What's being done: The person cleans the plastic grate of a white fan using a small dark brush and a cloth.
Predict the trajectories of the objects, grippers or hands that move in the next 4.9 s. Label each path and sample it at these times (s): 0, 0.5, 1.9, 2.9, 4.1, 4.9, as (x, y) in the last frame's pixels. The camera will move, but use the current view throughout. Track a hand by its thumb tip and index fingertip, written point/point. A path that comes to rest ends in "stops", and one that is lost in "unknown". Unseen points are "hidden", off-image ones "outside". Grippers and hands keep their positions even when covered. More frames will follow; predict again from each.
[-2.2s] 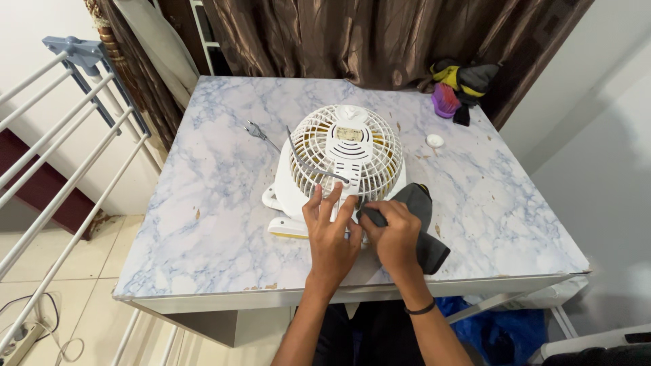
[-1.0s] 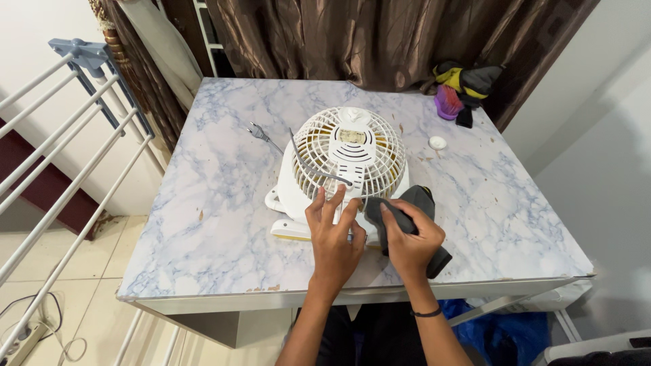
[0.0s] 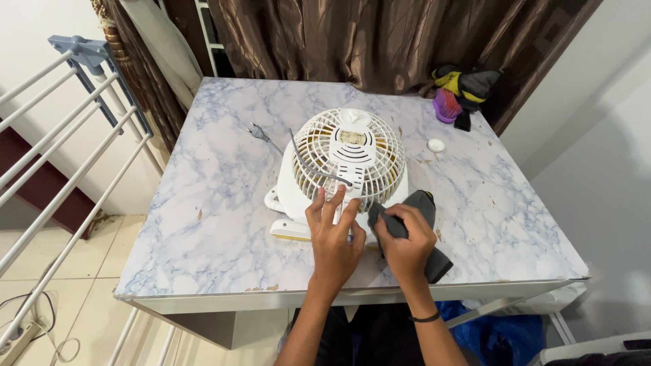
right hand: (381, 216)/(390, 212) (384, 205)/(394, 199) (375, 213)/(383, 207) (375, 210)/(384, 201) (390, 218)/(399, 211) (381, 213)/(392, 205)

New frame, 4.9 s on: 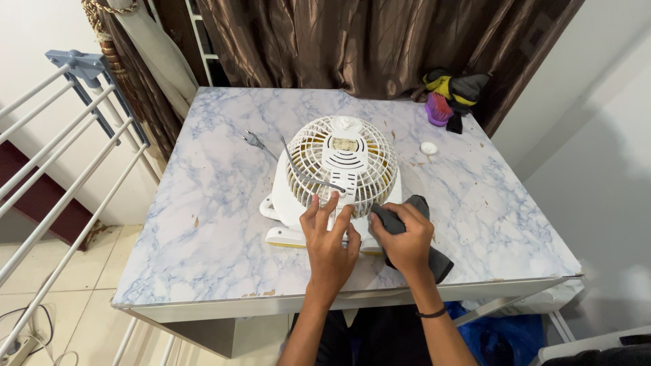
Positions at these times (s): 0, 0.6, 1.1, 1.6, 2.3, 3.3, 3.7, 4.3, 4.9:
right hand: (374, 216)/(385, 207) (377, 211)/(388, 202) (375, 211)/(383, 206) (375, 222)/(378, 208) (377, 225)/(376, 212) (390, 223)/(395, 212) (382, 212)/(391, 204) (382, 209)/(387, 203) (378, 219)/(387, 206)

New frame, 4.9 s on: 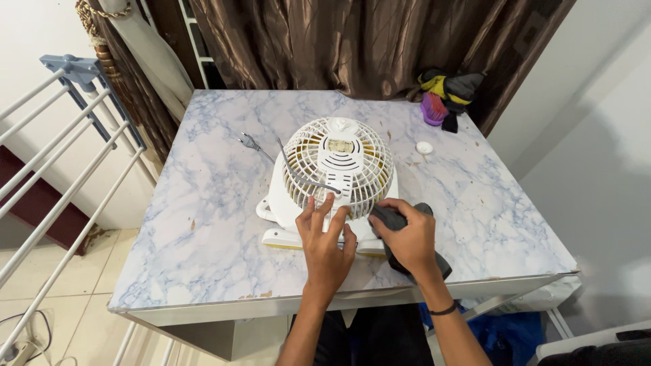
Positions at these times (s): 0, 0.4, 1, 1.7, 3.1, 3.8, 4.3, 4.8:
dark gray cleaning cloth: (405, 234) (402, 232) (408, 235) (406, 235) (405, 236) (406, 237) (408, 239) (412, 246)
left hand: (344, 228)/(347, 208) (345, 229)/(347, 208) (346, 229)/(346, 207) (345, 228)/(346, 207) (346, 231)/(347, 206) (338, 230)/(346, 205) (339, 228)/(343, 206) (332, 226)/(337, 206)
right hand: (373, 219)/(382, 206) (382, 208)/(391, 190) (373, 217)/(384, 204) (368, 212)/(382, 204) (375, 214)/(381, 208) (377, 226)/(378, 209) (378, 234)/(375, 210) (381, 243)/(372, 212)

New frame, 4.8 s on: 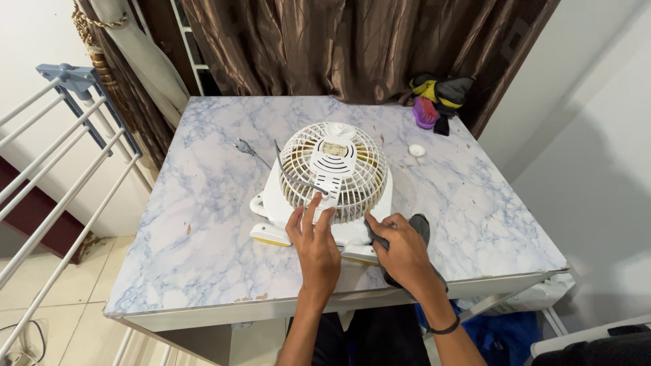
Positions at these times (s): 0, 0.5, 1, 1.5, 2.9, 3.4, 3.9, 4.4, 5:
left hand: (326, 228)/(331, 208) (378, 230)/(384, 218) (359, 177)/(361, 151) (351, 182)/(360, 156) (363, 180)/(359, 157) stops
right hand: (375, 244)/(366, 215) (380, 246)/(371, 221) (375, 254)/(372, 222) (373, 223)/(379, 214) (369, 218)/(374, 210) (370, 210)/(378, 200) (372, 221)/(376, 210) (371, 213)/(375, 206) (371, 228)/(372, 216)

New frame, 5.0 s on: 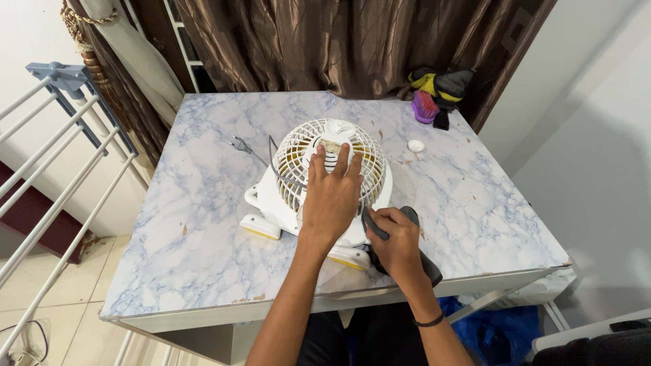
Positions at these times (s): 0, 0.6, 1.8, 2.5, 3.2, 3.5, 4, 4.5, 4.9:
dark gray cleaning cloth: (397, 241) (391, 238) (385, 248) (392, 253) (390, 247) (386, 250) (388, 248) (389, 244) (388, 250)
right hand: (369, 225)/(369, 213) (371, 207)/(375, 197) (368, 222)/(374, 217) (378, 230)/(384, 220) (376, 214)/(384, 209) (372, 224)/(378, 215) (372, 216)/(379, 206) (374, 209)/(380, 200) (369, 222)/(375, 215)

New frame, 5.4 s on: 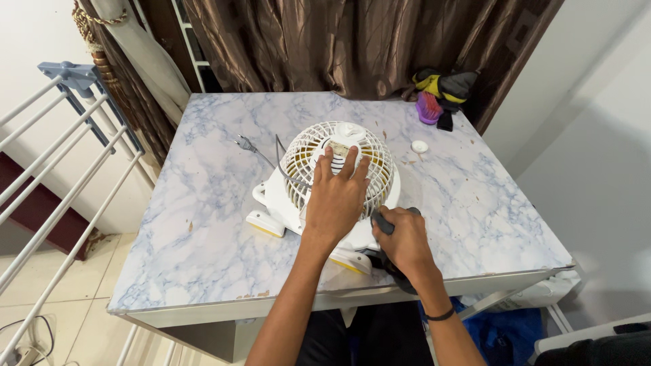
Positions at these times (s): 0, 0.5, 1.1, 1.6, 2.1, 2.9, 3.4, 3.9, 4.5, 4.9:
dark gray cleaning cloth: (393, 249) (395, 253) (397, 251) (395, 249) (396, 247) (393, 244) (396, 249) (401, 254) (400, 247) (401, 238)
left hand: (365, 181)/(364, 157) (365, 181)/(364, 157) (366, 182)/(364, 157) (365, 182)/(364, 157) (367, 181)/(364, 156) (366, 183)/(364, 158) (367, 182)/(365, 157) (367, 182)/(365, 158) (380, 158)/(374, 153) (379, 163)/(370, 154)
right hand: (375, 224)/(377, 213) (382, 244)/(378, 217) (389, 217)/(393, 208) (385, 214)/(389, 203) (385, 210)/(391, 202) (385, 205)/(390, 198) (380, 215)/(385, 212) (388, 233)/(388, 219) (388, 211)/(392, 200) (389, 197)/(395, 192)

